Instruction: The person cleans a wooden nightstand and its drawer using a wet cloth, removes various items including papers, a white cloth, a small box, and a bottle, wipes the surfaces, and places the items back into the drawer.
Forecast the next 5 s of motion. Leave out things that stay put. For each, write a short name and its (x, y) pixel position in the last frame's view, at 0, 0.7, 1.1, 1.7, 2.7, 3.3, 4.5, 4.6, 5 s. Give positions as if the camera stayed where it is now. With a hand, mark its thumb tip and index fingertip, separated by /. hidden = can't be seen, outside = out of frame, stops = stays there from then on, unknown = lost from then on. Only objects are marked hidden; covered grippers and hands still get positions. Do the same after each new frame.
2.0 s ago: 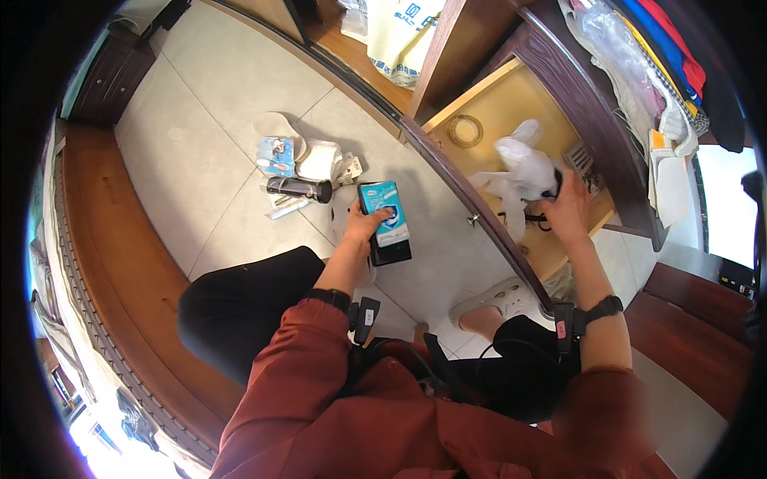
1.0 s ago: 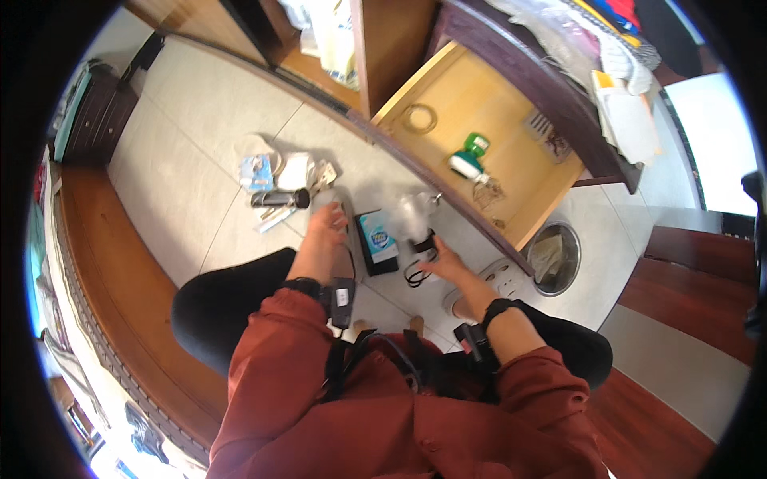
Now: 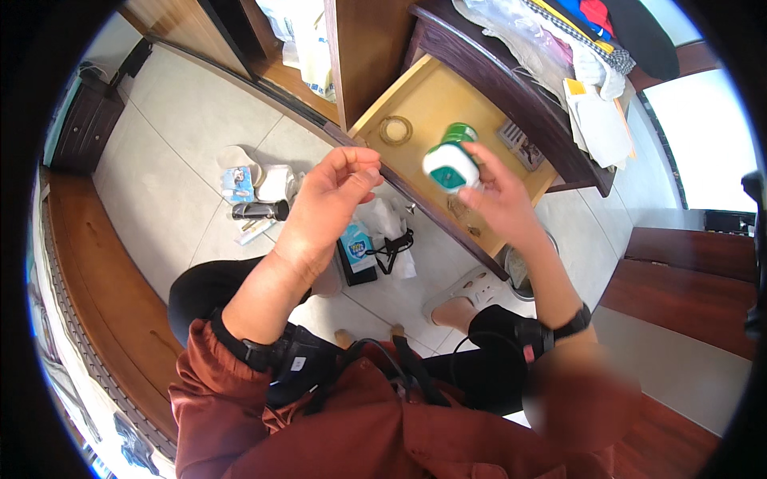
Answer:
green and white lint remover: (452, 159) (365, 246) (368, 267) stops
gray striped small pack: (521, 144) (521, 144) (521, 144) (492, 152) (342, 238) (347, 252) stops
tangled bundle of twine: (459, 207) (459, 207) (459, 207) (459, 207) (459, 207) (461, 187) (476, 217) stops
coil of yellowish wire: (394, 131) (394, 131) (394, 131) (394, 131) (394, 131) (394, 131) (413, 146) (433, 173) (444, 186)
left hand: (373, 169)/(378, 160) (323, 148)/(321, 131) unknown
right hand: (463, 195)/(463, 150) (359, 271)/(352, 242) (504, 169)/(512, 137) (483, 173)/(498, 131) (343, 272)/(336, 249) (466, 192)/(473, 186) (421, 159)/(404, 148) (443, 172)/(427, 159) (460, 183)/(446, 165)

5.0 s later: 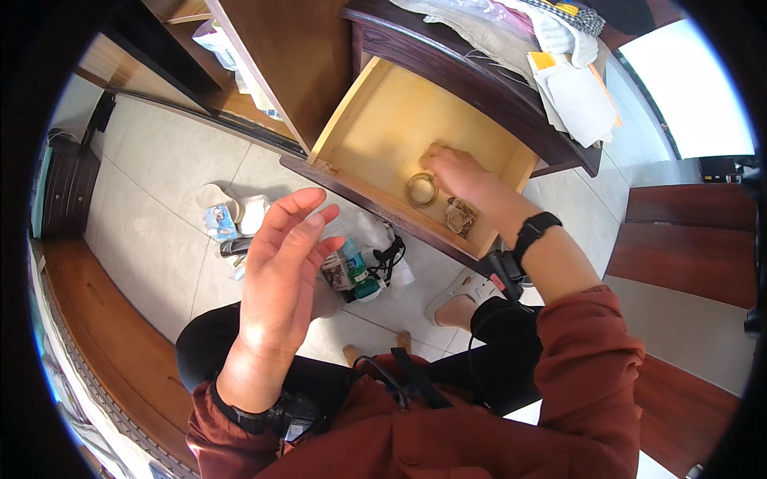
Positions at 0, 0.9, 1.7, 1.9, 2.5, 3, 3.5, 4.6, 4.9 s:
coil of yellowish wire: (422, 189) (467, 206) stops
gray-green cleaning cloth: (521, 247) (521, 247) (521, 247) (521, 247) (521, 247) (521, 247) (505, 246) (547, 257) (547, 259)
left hand: (309, 218)/(320, 194) (347, 207)/(351, 191) (435, 214)/(435, 204) (456, 217)/(454, 208) (602, 246)/(598, 238) (569, 216)/(559, 212) (541, 228)/(533, 226) (539, 222)/(541, 237) (548, 234)/(545, 244)
right hand: (438, 181)/(420, 165) (558, 152)/(559, 129) (544, 229)/(544, 230) (583, 204)/(580, 200) (705, 315)/(704, 302) (538, 250)/(536, 246) (514, 247)/(516, 246) (558, 258)/(556, 256) (555, 253)/(544, 251)

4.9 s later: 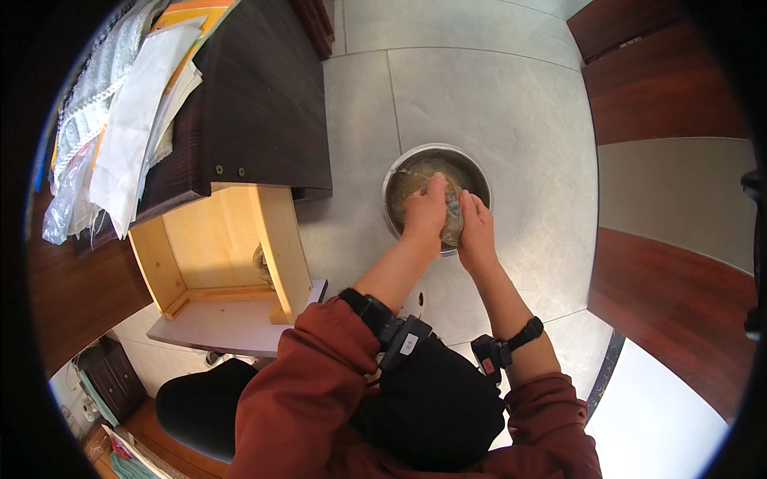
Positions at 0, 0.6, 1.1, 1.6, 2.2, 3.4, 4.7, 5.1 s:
gray-green cleaning cloth: (451, 216) (465, 204) (488, 223) (485, 196) (491, 271) (434, 213) (471, 377) (474, 265)
left hand: (436, 177)/(448, 188) (466, 162)/(463, 163) (493, 220)/(463, 190) (496, 228)/(486, 219) (478, 256)/(509, 264) (434, 222)/(421, 210) (434, 299)/(444, 240) (447, 265)/(473, 181)
right hand: (465, 193)/(452, 198) (477, 187)/(462, 189) (497, 188)/(497, 184) (561, 177)/(519, 151) (531, 167)/(511, 145) (470, 180)/(454, 185) (599, 207)/(547, 210) (503, 211)/(471, 197)

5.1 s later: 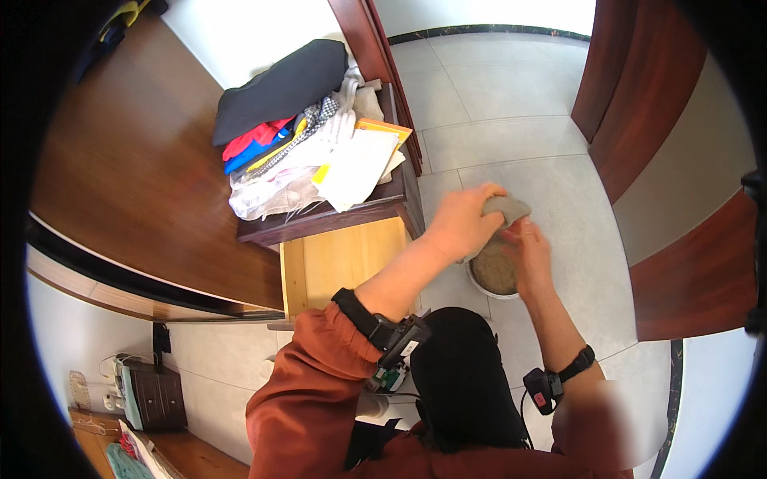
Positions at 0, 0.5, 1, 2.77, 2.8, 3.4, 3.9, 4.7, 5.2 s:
gray-green cleaning cloth: (505, 213) (428, 194) (390, 128) (402, 156) (401, 150) (418, 233) (418, 222) (419, 210) (494, 220)
left hand: (495, 214)/(499, 190) (424, 203)/(432, 179) (438, 232)/(436, 198) (421, 213)/(417, 212) (422, 213)/(416, 212) (422, 210)/(417, 207) (418, 208)/(422, 198) (422, 207)/(422, 200) (362, 314)/(361, 290)
right hand: (524, 219)/(510, 221) (435, 186)/(419, 188) (385, 128)/(386, 117) (392, 162)/(391, 147) (391, 165)/(391, 148) (410, 221)/(415, 224) (414, 211)/(414, 208) (421, 212)/(413, 217) (491, 187)/(484, 190)

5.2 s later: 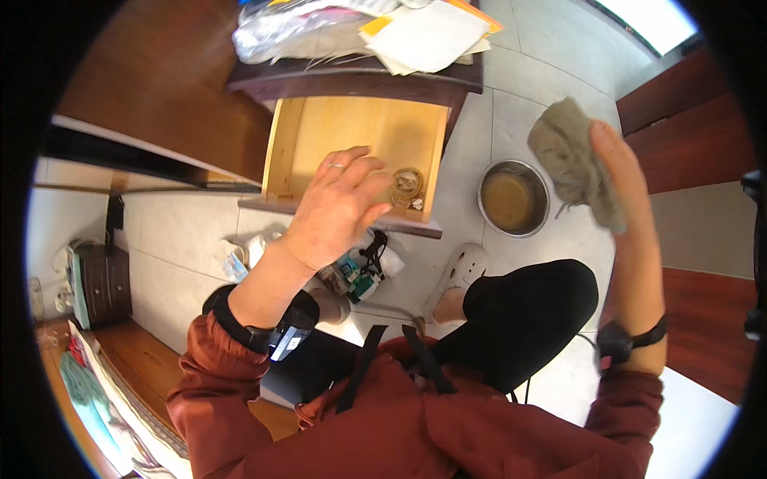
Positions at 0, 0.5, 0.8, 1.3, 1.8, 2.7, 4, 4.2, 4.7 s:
gray-green cleaning cloth: (573, 162) (363, 207) (270, 198) (336, 204) (448, 239) (394, 209) (326, 204) (300, 206) (297, 198)
left hand: (378, 208)/(390, 177) (270, 206)/(249, 199) (257, 214)/(266, 198) (255, 207)/(265, 196) (288, 189)/(267, 200) (299, 191)/(270, 203) (295, 205)/(323, 186) (278, 205)/(301, 184) (279, 203)/(288, 207)
right hand: (590, 131)/(571, 127) (363, 229)/(351, 216) (275, 209)/(269, 203) (350, 223)/(335, 217) (444, 223)/(451, 214) (409, 189)/(391, 184) (336, 209)/(344, 201) stops

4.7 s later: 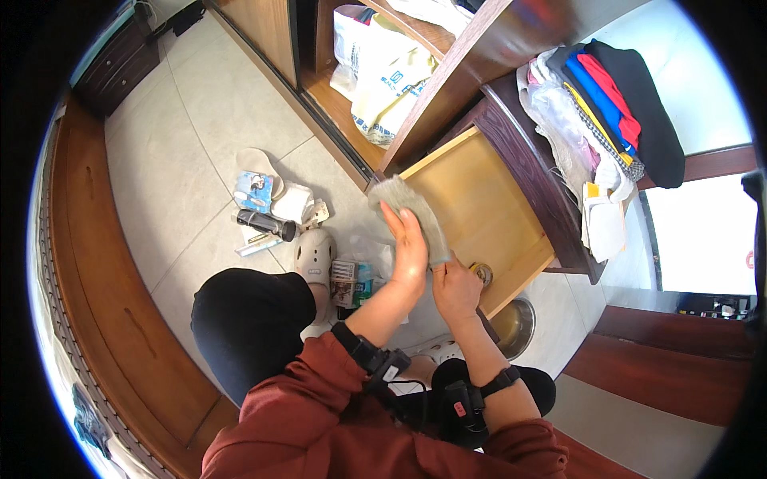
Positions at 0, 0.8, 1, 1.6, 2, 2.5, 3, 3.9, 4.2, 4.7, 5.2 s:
gray-green cleaning cloth: (411, 216) (402, 245) (413, 261) (428, 280) (390, 263) (433, 297) (452, 317) (432, 289) (435, 275) (409, 241) (378, 212)
left hand: (403, 208)/(384, 206) (390, 230)/(415, 232) (414, 248)/(434, 249) (421, 276)/(433, 274) (371, 254)/(385, 254) (431, 278)/(446, 274) (463, 316)/(477, 316) (435, 287)/(442, 283) (439, 280)/(440, 272) (408, 238)/(419, 225) (382, 213)/(390, 202)
right hand: (437, 256)/(440, 252) (437, 260)/(439, 253) (435, 258)/(441, 254) (476, 301)/(476, 300) (473, 301)/(473, 302) (470, 304)/(472, 304) (472, 302)/(473, 302) (476, 300)/(476, 304) (479, 297)/(479, 303) (478, 302)/(477, 306) (474, 302)/(474, 305)

